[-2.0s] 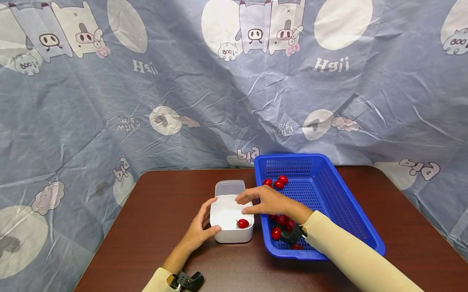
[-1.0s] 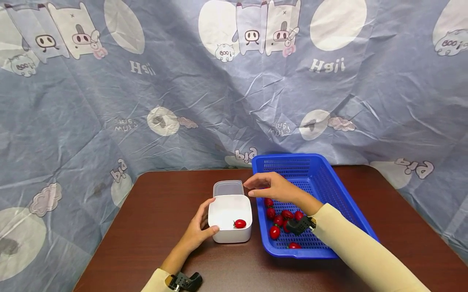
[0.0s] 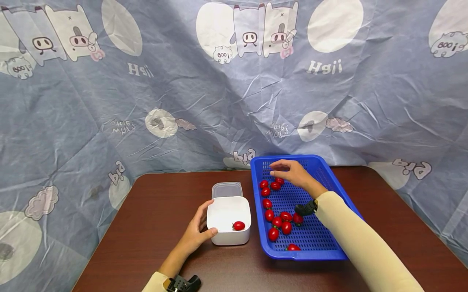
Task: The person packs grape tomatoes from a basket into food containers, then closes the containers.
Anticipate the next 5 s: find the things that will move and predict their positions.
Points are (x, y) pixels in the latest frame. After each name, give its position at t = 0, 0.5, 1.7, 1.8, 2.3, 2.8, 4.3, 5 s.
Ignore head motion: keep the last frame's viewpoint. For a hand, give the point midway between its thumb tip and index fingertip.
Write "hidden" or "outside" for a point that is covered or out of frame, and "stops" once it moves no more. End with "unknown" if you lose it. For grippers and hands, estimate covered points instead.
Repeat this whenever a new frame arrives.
red grape tomato: (276, 186) (276, 186) (275, 187) (274, 187) (275, 179) (267, 180) (243, 202) (223, 216)
right hand: (276, 170) (279, 177) (278, 188) (278, 187) (278, 179) (269, 180) (245, 203) (245, 205)

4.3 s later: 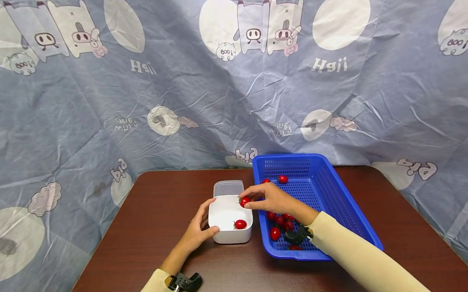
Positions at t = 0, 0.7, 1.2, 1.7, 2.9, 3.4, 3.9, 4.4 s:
red grape tomato: (245, 201) (225, 215) stops
right hand: (248, 202) (248, 204) (247, 203) (259, 195) (272, 194) (272, 200) stops

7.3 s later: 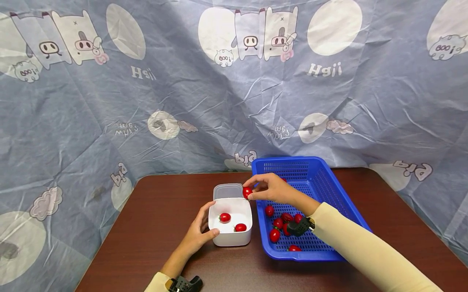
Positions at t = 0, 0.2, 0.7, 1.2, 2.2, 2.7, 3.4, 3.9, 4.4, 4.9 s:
red grape tomato: (247, 192) (244, 194) (241, 195) (239, 198) (236, 215) stops
right hand: (251, 193) (249, 194) (245, 195) (243, 199) (244, 197) (252, 193) (266, 193) (269, 195) (271, 199) (273, 203)

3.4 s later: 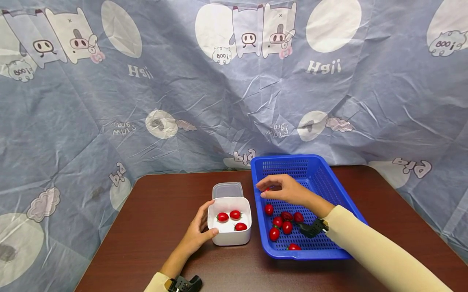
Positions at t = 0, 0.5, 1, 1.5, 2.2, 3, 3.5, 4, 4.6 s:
right hand: (265, 192) (269, 194) (271, 198) (272, 202) (273, 208) (273, 210) (273, 210) (273, 210) (273, 204)

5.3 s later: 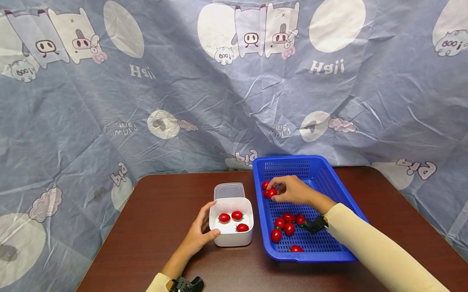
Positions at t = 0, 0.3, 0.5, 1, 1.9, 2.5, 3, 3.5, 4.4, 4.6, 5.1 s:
red grape tomato: (272, 192) (271, 188) (270, 186) (255, 188) (242, 205) (240, 207) (241, 208) (225, 227) stops
right hand: (276, 195) (275, 191) (274, 188) (259, 191) (246, 207) (244, 211) (244, 211) (244, 211) (246, 200) (250, 193) (260, 183)

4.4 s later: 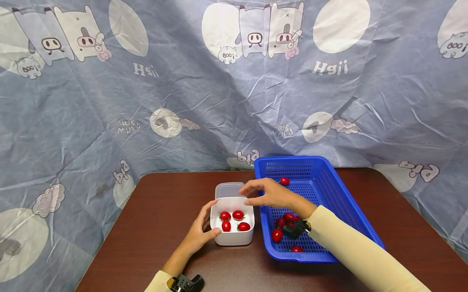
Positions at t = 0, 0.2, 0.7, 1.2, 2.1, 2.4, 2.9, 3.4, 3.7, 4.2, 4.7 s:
right hand: (247, 199) (251, 193) (262, 183) (270, 179) (275, 187) (275, 189) (274, 193) stops

